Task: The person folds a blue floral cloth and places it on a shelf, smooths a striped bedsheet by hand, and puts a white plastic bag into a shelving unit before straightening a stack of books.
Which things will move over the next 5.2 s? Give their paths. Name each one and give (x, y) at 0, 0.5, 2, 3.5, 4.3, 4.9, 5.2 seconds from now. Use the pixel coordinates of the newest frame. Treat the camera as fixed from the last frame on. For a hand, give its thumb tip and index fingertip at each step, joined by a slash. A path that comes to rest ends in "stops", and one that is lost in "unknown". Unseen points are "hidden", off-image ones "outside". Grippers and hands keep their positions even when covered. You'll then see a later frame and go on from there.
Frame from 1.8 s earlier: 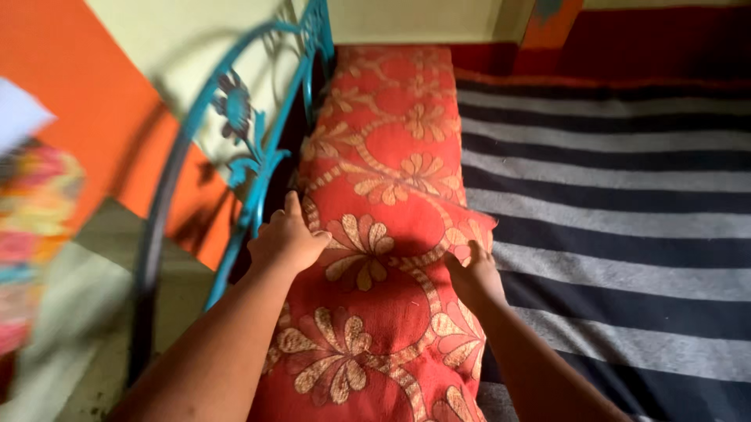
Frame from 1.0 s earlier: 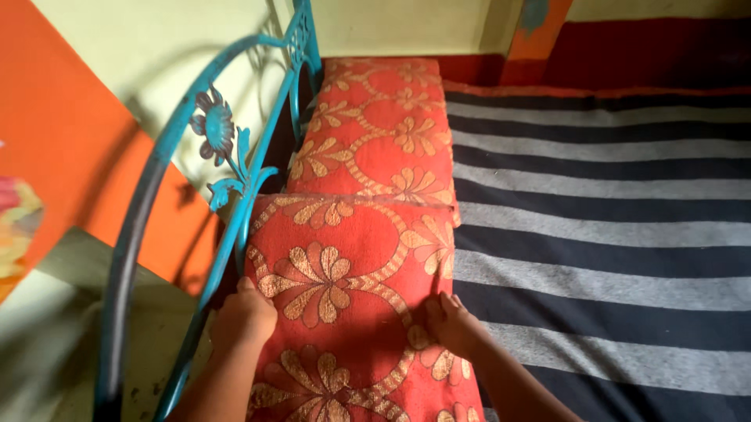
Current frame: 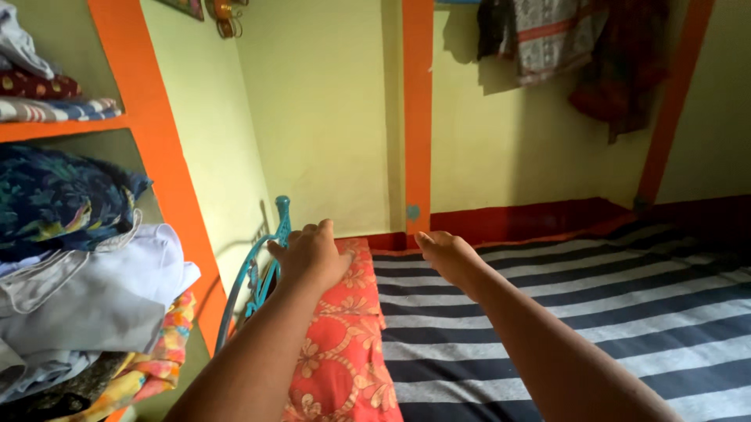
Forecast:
black and grey striped bedsheet: (575, 322) (575, 322) (575, 322) (579, 353) (592, 358) (592, 363) (607, 351)
left hand: (349, 254)/(324, 221) (455, 232)/(416, 200) (585, 255)/(548, 241) (581, 360)/(577, 361) (585, 359)/(581, 359) (589, 348)/(579, 348) (644, 354)/(618, 344)
right hand: (419, 235)/(423, 244) (527, 228)/(520, 236) (644, 241)/(623, 247) (612, 347)/(604, 345) (617, 341)/(618, 342) (616, 339)/(609, 336) (623, 327)/(618, 315)

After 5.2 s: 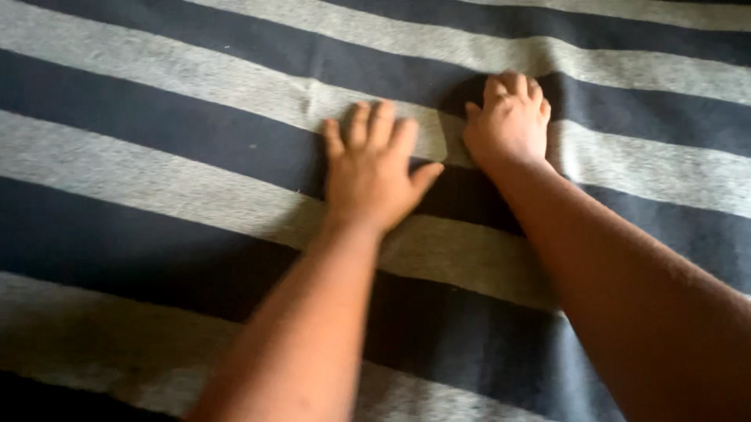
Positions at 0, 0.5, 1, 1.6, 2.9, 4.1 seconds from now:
black and grey striped bedsheet: (422, 141) (432, 118) (435, 97) (358, 140) (447, 143) (456, 113)
left hand: (431, 163)/(404, 123) (453, 155)/(431, 129) (485, 153)/(449, 110) (475, 125)/(422, 91) (516, 106)/(460, 66) outside
right hand: (469, 103)/(482, 73) (464, 90)/(485, 70) (482, 69)/(502, 73) (562, 81)/(617, 70) (677, 36)/(683, 42) outside

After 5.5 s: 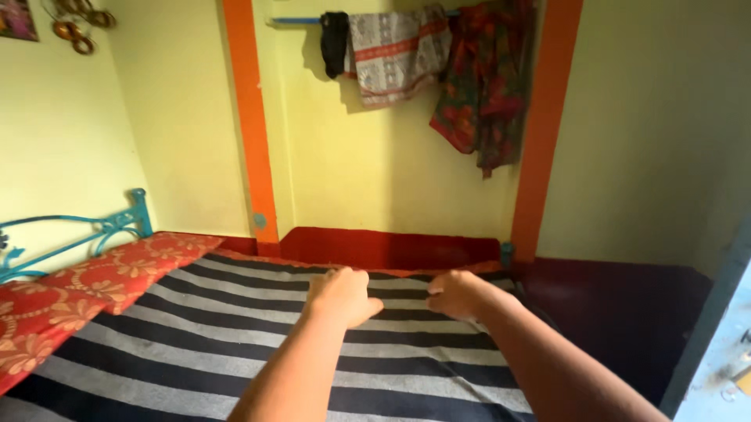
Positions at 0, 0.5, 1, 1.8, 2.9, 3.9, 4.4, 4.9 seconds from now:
left hand: (376, 305)/(360, 295) (364, 304)/(341, 296) (271, 328)/(251, 312) (5, 384)/outside outside outside outside outside
right hand: (430, 303)/(431, 291) (401, 286)/(400, 274) (336, 303)/(339, 288) (157, 330)/(173, 316) outside outside outside outside

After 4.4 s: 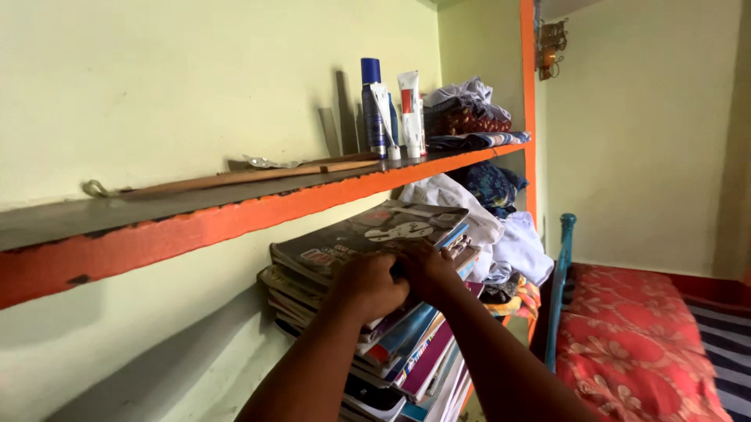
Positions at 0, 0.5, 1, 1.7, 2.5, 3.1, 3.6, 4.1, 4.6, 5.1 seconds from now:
stack of books: (375, 305) (382, 306) (386, 316) (398, 319) (393, 320) (391, 270) (391, 270) hidden hidden hidden
left hand: (402, 280)/(394, 265) (350, 272)/(352, 259) (361, 268)/(360, 255) (366, 287)/(368, 264) (384, 306)/(380, 271) (568, 272)/(575, 208) (722, 259)/(711, 221) outside outside outside
right hand: (403, 277)/(398, 262) (353, 335)/(367, 269) (365, 332)/(380, 266) (371, 308)/(374, 276) (396, 322)/(405, 268) (719, 190)/(714, 199) outside outside outside outside

